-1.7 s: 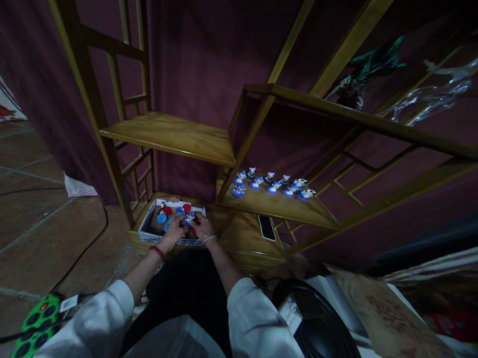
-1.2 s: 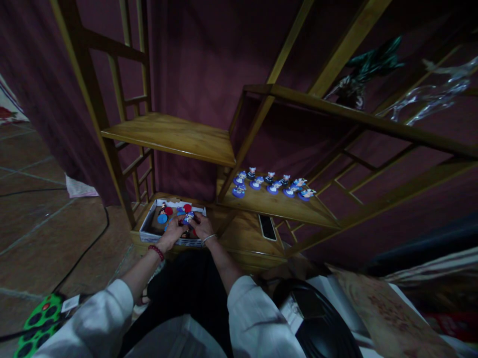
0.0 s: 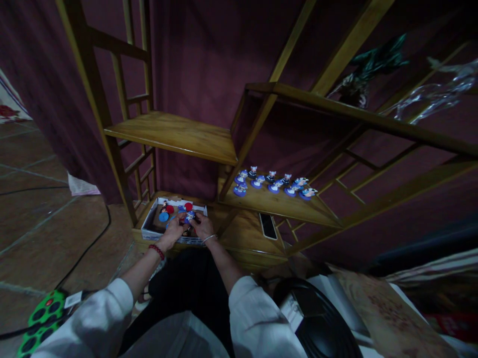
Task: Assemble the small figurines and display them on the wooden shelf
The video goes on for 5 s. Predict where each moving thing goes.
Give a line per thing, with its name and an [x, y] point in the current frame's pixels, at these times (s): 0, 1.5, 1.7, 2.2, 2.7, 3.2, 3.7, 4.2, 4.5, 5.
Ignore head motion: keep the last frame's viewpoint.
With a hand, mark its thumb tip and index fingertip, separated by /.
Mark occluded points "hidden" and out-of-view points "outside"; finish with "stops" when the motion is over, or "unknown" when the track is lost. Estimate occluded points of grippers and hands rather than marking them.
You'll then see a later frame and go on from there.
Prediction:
small purple and white figurine on a round purple base: [190, 216] [231, 224] [243, 224] [267, 211] [271, 195] [262, 191] stops
left hand: [190, 226]/[192, 216] [228, 235]/[227, 225] [237, 232]/[238, 222] [259, 220]/[260, 211] [262, 216]/[269, 204] [259, 214]/[263, 202] [256, 214]/[262, 201] [259, 213]/[263, 202] stops
right hand: [190, 220]/[189, 216] [231, 236]/[227, 225] [242, 236]/[239, 225] [266, 224]/[263, 213] [267, 204]/[265, 196] [260, 199]/[260, 192] stops

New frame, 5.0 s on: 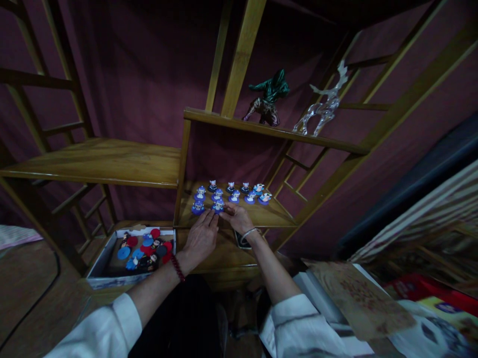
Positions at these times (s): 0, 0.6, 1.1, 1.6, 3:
left hand: [216, 227]/[219, 216] [215, 230]/[219, 217] [214, 230]/[218, 217] [217, 231]/[220, 217] [182, 255]/[193, 250]
right hand: [220, 213]/[219, 206] [220, 214]/[218, 206] [219, 213]/[219, 205] [220, 213]/[222, 199] [193, 243]/[191, 240]

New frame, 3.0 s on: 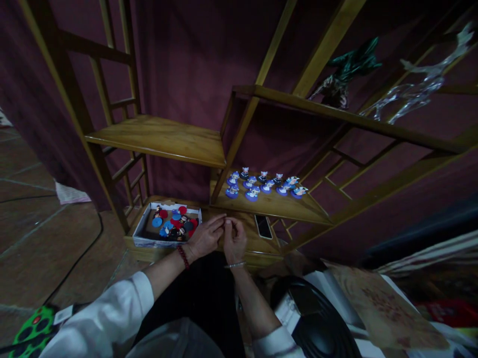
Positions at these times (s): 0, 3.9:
left hand: [217, 232]/[227, 230] [171, 231]/[171, 228]
right hand: [229, 223]/[226, 220] [176, 237]/[175, 231]

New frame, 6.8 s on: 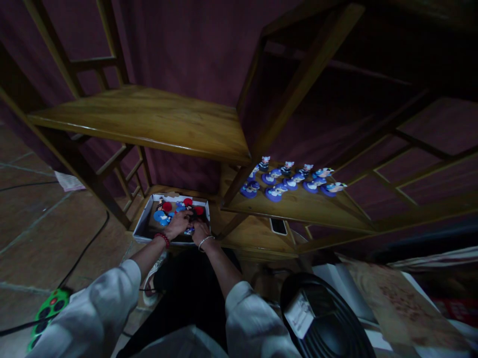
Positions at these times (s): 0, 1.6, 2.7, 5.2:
left hand: [188, 217]/[194, 214] [186, 232]/[193, 232] stops

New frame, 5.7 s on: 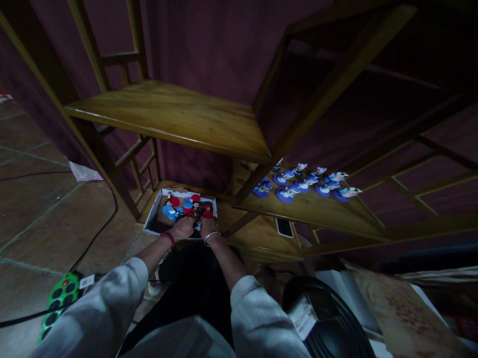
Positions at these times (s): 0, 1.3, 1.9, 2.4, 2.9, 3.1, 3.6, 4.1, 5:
left hand: [189, 228]/[199, 223] [173, 215]/[177, 214] [172, 217]/[176, 213] [170, 217]/[176, 209] [172, 219]/[177, 215] [171, 219]/[177, 214] [173, 222]/[177, 216] [174, 223]/[176, 216] [169, 221]/[175, 217]

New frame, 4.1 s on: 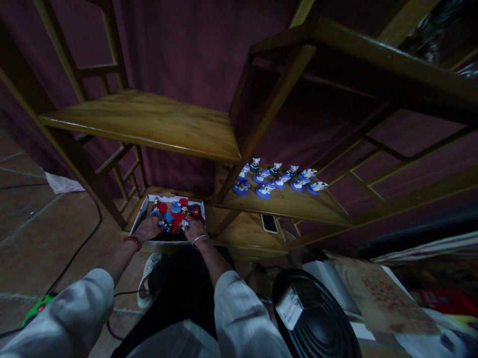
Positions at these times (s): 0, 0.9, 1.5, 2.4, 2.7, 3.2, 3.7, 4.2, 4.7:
left hand: [162, 228]/[163, 221] [156, 226]/[163, 222] [161, 225]/[166, 220] [171, 227]/[174, 225] [174, 223]/[178, 216] [172, 222]/[179, 209] [173, 221]/[179, 210] [171, 217]/[173, 209] [172, 216]/[174, 210]

